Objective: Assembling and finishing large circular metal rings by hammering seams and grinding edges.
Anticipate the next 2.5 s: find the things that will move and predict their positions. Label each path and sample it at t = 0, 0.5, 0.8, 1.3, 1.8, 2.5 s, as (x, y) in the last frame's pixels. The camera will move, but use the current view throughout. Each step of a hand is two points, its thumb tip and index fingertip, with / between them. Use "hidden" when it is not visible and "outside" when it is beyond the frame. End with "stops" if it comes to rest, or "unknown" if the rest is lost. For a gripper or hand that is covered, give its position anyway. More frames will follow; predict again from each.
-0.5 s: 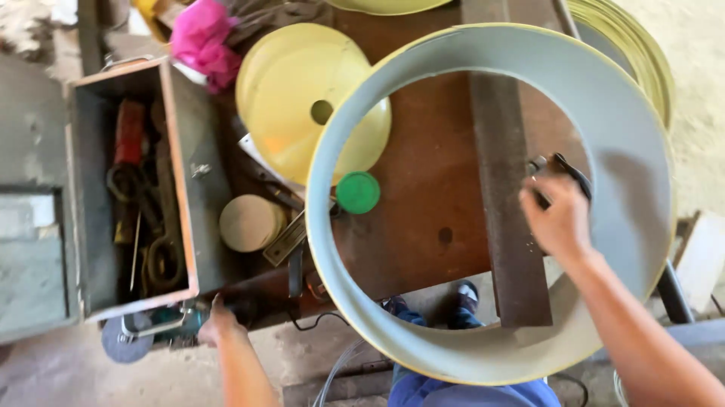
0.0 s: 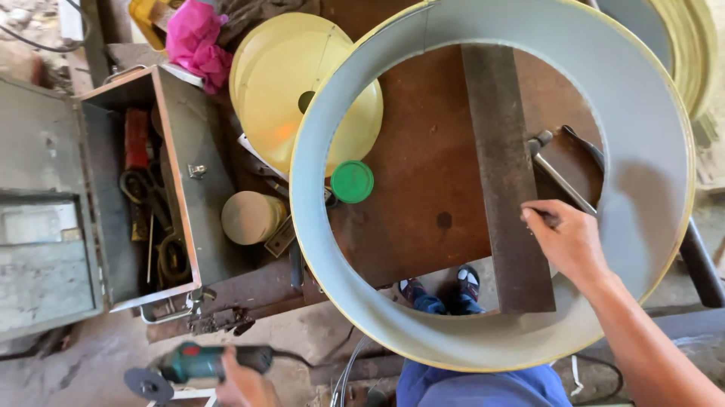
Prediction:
teal and black angle grinder: (202, 363) (324, 350) (526, 287) (603, 154) (535, 131) (522, 122)
large gray metal ring with yellow rim: (492, 183) (492, 183) (492, 183) (492, 183) (491, 166) (497, 160)
small dark metal tool: (545, 217) (375, 340) hidden hidden hidden hidden
left hand: (226, 348)/(229, 357) outside outside/(461, 331) (452, 162)/(443, 173) outside outside
right hand: (526, 213)/(525, 204) (376, 393)/(356, 326) (523, 305)/(496, 273) (620, 126)/(573, 140) (520, 105)/(507, 122) (506, 115)/(501, 123)

